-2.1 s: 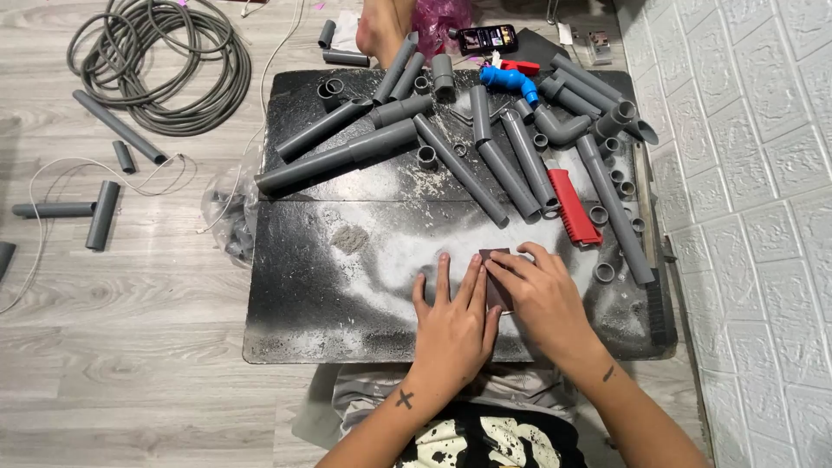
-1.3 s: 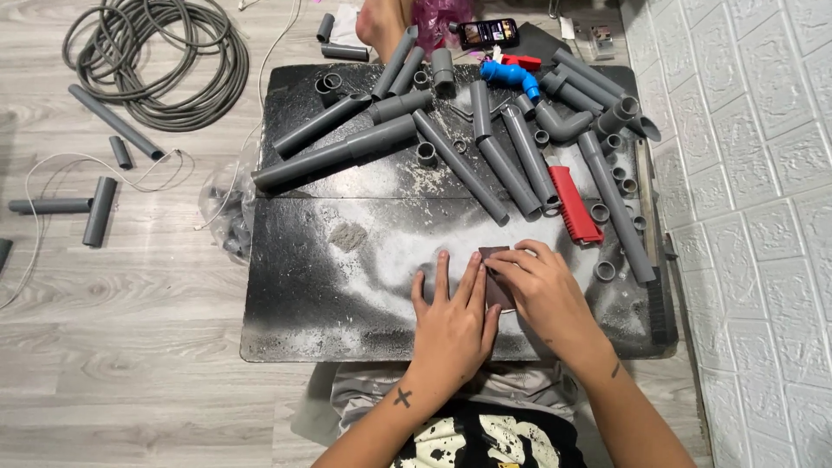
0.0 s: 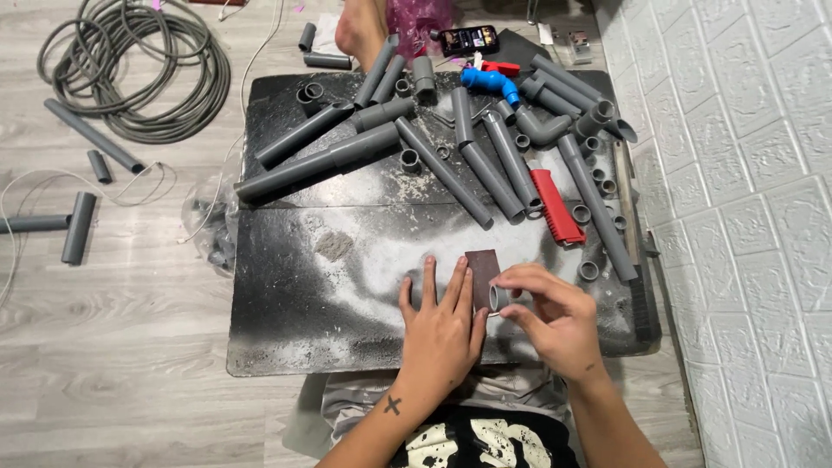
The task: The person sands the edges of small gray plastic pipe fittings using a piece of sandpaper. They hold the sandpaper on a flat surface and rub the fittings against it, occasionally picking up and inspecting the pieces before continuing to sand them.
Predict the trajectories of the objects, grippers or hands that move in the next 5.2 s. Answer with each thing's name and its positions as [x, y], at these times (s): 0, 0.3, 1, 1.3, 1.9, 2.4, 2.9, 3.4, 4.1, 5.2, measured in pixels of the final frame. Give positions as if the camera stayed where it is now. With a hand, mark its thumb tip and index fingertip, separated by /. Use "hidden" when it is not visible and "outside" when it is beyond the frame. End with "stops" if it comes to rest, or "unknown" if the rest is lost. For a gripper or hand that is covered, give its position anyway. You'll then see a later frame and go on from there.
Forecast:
small gray plastic pipe ring: [498, 296] [503, 311] [491, 308] [489, 304] [487, 274] [491, 278] [494, 269] [502, 296] [490, 308] [489, 283]
left hand: [487, 311]/[471, 270] [486, 314]/[478, 272] [463, 307]/[466, 309] [446, 306]/[461, 312] [477, 307]/[464, 275] [485, 306]/[470, 270] [485, 306]/[469, 270] [488, 310]/[488, 306] [483, 309]/[477, 303] [482, 306]/[469, 267]
right hand: [501, 316]/[497, 286] [502, 331]/[505, 298] [487, 326]/[492, 301] [493, 319]/[493, 295] [492, 284]/[488, 259] [491, 286]/[484, 271] [494, 278]/[485, 258] [512, 298]/[498, 281] [495, 315]/[490, 298] [489, 288]/[488, 286]

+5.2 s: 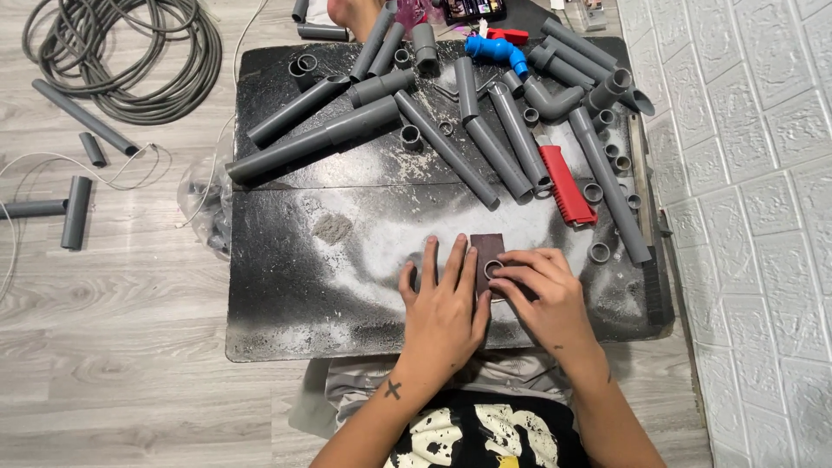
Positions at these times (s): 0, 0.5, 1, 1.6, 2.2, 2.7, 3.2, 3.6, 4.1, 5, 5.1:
small gray plastic pipe ring: [494, 269] [495, 271] [495, 283] [488, 292] [491, 281] [491, 279] [494, 269] [492, 263] [496, 259] stops
left hand: [487, 293]/[473, 253] [488, 292]/[476, 252] [486, 295]/[477, 293] [465, 291]/[466, 300] [470, 282]/[464, 304] [482, 293]/[479, 254] [485, 293]/[477, 255] stops
right hand: [495, 274]/[493, 272] [493, 279]/[487, 266] [494, 295]/[493, 274] [491, 304]/[491, 288] [488, 292]/[487, 274] [494, 288]/[488, 280] [494, 277]/[487, 261] [492, 274]/[486, 257] [496, 270]/[489, 260] stops

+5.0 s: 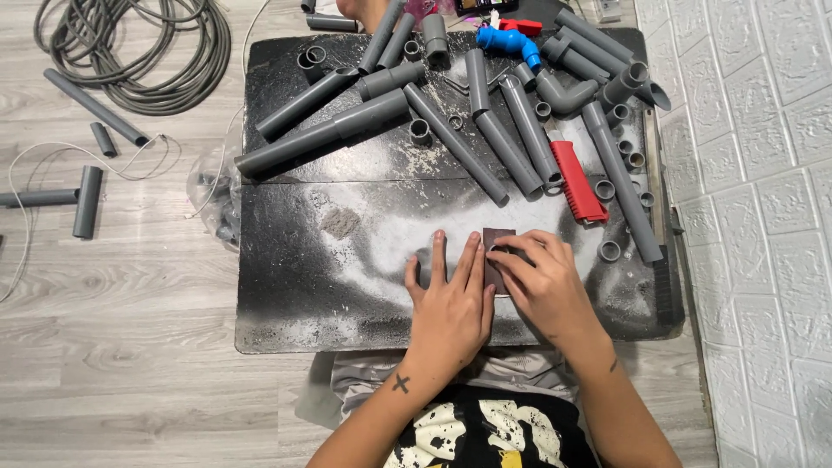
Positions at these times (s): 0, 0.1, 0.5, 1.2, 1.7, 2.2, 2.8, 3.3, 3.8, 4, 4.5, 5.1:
right hand: [500, 266]/[493, 258] [506, 268]/[497, 260] [506, 266]/[499, 258] [500, 268]/[494, 244] [503, 272]/[495, 250] [496, 278]/[489, 250] [505, 260]/[497, 232] [500, 274]/[497, 253] [501, 262]/[494, 242] [498, 278]/[491, 255] [503, 257]/[497, 235] [500, 278]/[494, 256]

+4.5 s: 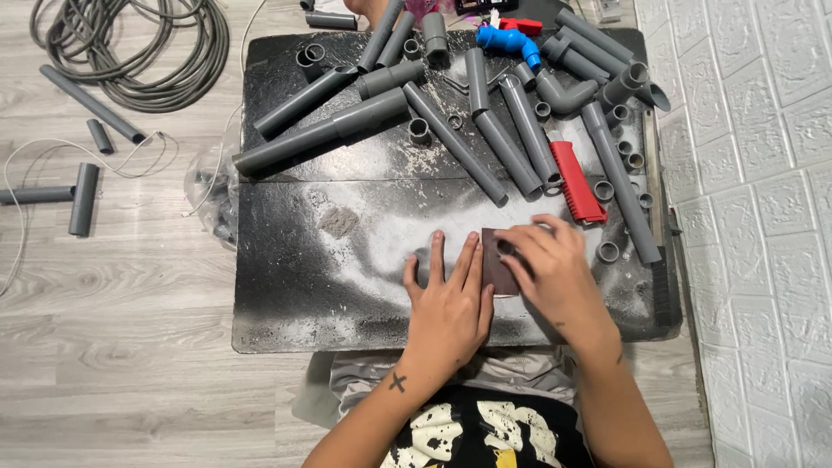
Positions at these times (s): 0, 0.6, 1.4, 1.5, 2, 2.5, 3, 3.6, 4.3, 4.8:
dark brown sandpaper piece: [498, 261] [498, 261] [512, 274] [515, 270] [516, 248] [501, 251] [501, 252] [477, 246] [458, 264] [477, 264]
small gray plastic pipe ring: [506, 247] [501, 265] [541, 270] [538, 267] [526, 250] [520, 241] [524, 228] [524, 289] [558, 382] [490, 261]
left hand: [491, 287]/[480, 247] [490, 288]/[480, 246] [498, 302]/[493, 270] [498, 295]/[505, 270] [497, 264]/[513, 239] [488, 274]/[494, 236] [490, 287]/[497, 236] [468, 284]/[461, 230] [448, 303]/[433, 253] [468, 306]/[463, 255]
right hand: [502, 258]/[496, 236] [498, 279]/[493, 257] [533, 274]/[533, 253] [537, 273]/[533, 254] [520, 262]/[531, 248] [514, 254]/[529, 232] [524, 237]/[536, 218] [521, 312]/[528, 277] [541, 410]/[572, 357] [491, 273]/[496, 256]

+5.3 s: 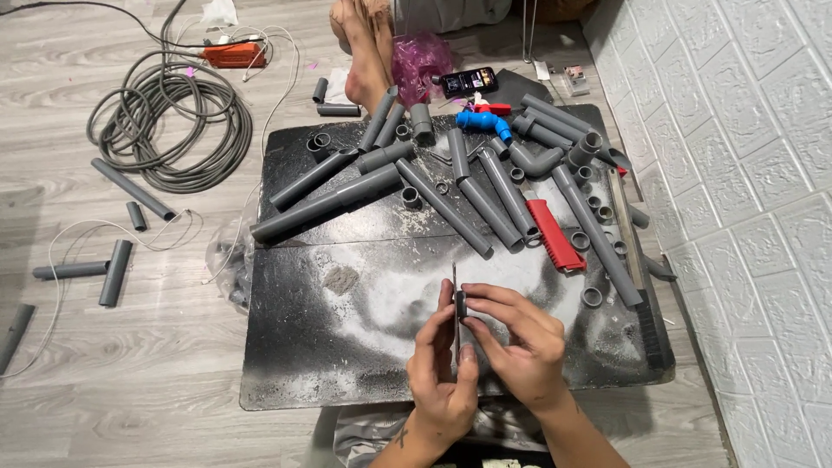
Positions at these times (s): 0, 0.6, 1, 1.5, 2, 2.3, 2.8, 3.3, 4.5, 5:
dark brown sandpaper piece: [456, 313] [452, 311] [452, 311] [451, 302] [454, 296] [458, 295] [460, 297] [452, 297] [439, 297] [447, 294]
left hand: [465, 350]/[451, 308] [454, 338]/[441, 297] [451, 338]/[442, 294] [447, 329]/[438, 292] [447, 323]/[441, 290] [449, 323]/[445, 287] [453, 323]/[451, 286] [444, 324]/[442, 288] [430, 326]/[429, 288] [438, 324]/[440, 288]
right hand: [466, 318]/[469, 304] [462, 324]/[464, 308] [466, 313]/[467, 296] [458, 316]/[463, 298] [456, 321]/[457, 301] [452, 317]/[459, 299] [453, 311]/[470, 295] [453, 308]/[473, 291] [445, 314]/[464, 296] [439, 316]/[451, 304]

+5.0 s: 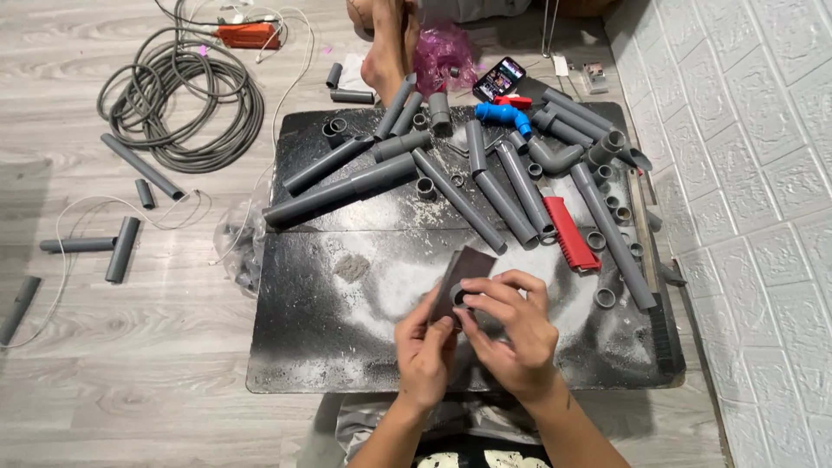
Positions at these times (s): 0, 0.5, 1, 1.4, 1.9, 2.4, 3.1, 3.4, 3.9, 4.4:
small gray plastic pipe ring: [462, 298] [467, 294] [478, 286] [466, 296] [468, 290] [477, 286] [479, 285] [477, 290] [511, 275] [478, 282]
left hand: [451, 317]/[454, 281] [457, 319]/[461, 283] [457, 325]/[465, 290] [454, 320]/[460, 284] [455, 320]/[462, 289] [452, 319]/[457, 283] [451, 317]/[451, 279] [453, 315]/[451, 275] [456, 308]/[455, 265] [463, 308]/[459, 263]
right hand: [454, 309]/[468, 297] [459, 308]/[478, 290] [467, 299]/[491, 280] [456, 309]/[475, 295] [458, 304]/[479, 286] [466, 297]/[487, 279] [471, 298]/[491, 275] [470, 302]/[489, 279] [510, 289]/[522, 278] [471, 294]/[471, 288]

